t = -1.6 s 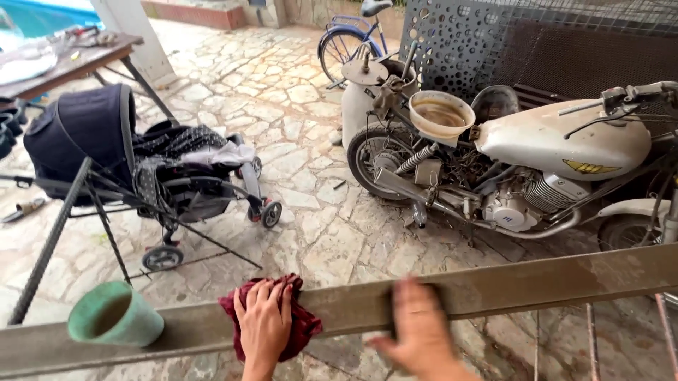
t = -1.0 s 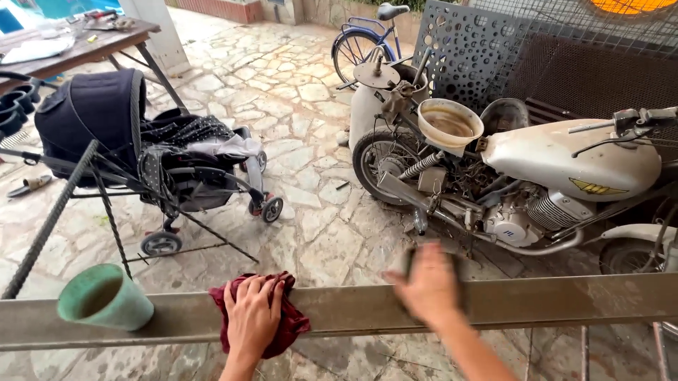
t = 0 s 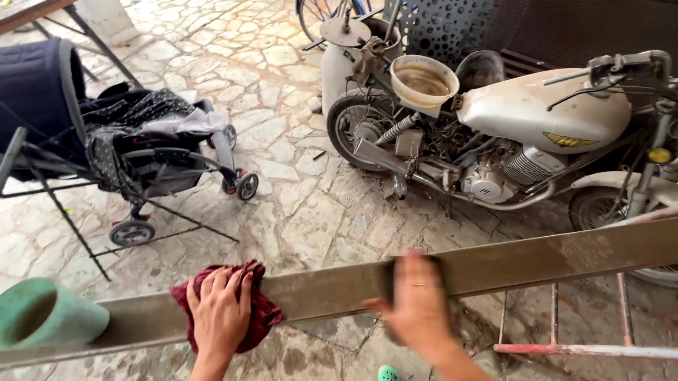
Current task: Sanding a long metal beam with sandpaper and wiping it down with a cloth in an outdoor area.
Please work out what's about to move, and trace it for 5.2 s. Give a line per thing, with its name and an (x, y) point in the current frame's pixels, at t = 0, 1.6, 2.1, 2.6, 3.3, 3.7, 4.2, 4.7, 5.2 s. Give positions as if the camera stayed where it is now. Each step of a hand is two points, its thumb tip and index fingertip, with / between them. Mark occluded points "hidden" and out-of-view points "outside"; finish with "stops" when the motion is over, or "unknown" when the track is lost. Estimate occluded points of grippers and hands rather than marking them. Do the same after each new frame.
dark red cloth: (227, 306) (218, 290) (226, 306) (234, 298) (228, 310) (228, 304) (379, 291) (546, 273) (328, 286)
black sandpaper sheet: (415, 296) (461, 255) (345, 265) (352, 281) (364, 308) (373, 277) (490, 256) (632, 242) (454, 276)
left hand: (249, 279)/(243, 272) (243, 274)/(241, 277) (244, 277)/(238, 271) (251, 271)/(246, 273) (247, 282)/(241, 278) (252, 278)/(245, 272) (403, 270)/(393, 248) (595, 283)/(567, 244) (340, 257)/(329, 248)
right hand: (372, 289)/(412, 246) (382, 274)/(412, 236) (309, 280)/(339, 240) unknown

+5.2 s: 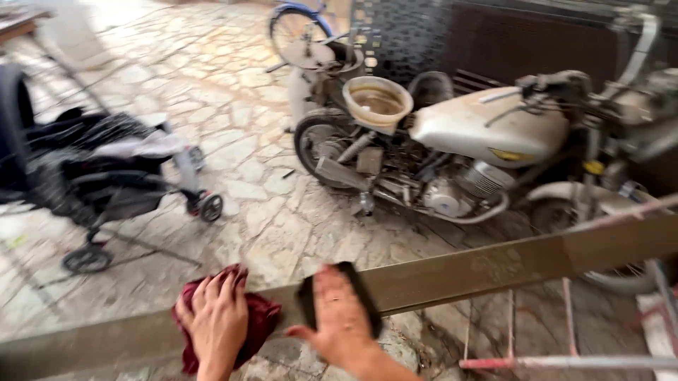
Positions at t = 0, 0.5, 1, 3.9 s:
dark red cloth: (225, 320) (224, 305) (227, 303) (226, 287)
black sandpaper sheet: (339, 304) (352, 301) (372, 287) (444, 260)
left hand: (239, 288)/(231, 278) (243, 284)/(234, 278) (246, 283)/(237, 278) (236, 283)/(246, 274)
right hand: (296, 317)/(332, 266) (330, 308)/(373, 259) (333, 284)/(367, 261) (415, 259)/(430, 219)

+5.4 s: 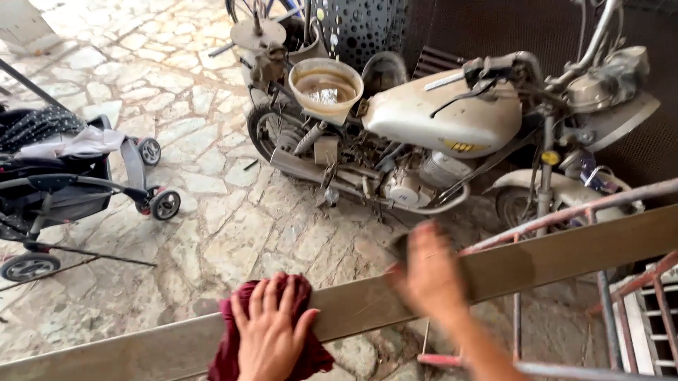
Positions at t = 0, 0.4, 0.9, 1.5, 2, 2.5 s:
dark red cloth: (270, 328) (349, 314) (351, 309) (347, 297) (345, 284) (363, 309)
black sandpaper sheet: (429, 269) (453, 257) (492, 294) (506, 247) (502, 283) (552, 269)
left hand: (316, 311)/(293, 280) (388, 292)/(366, 264) (381, 288)/(368, 261) (380, 290)/(363, 260) (379, 294)/(344, 261) (382, 285)/(358, 264)
right hand: (392, 264)/(414, 226) (426, 250)/(436, 217) (465, 331)/(451, 263) (461, 237)/(492, 204) (457, 303)/(481, 246) (508, 283)/(525, 238)

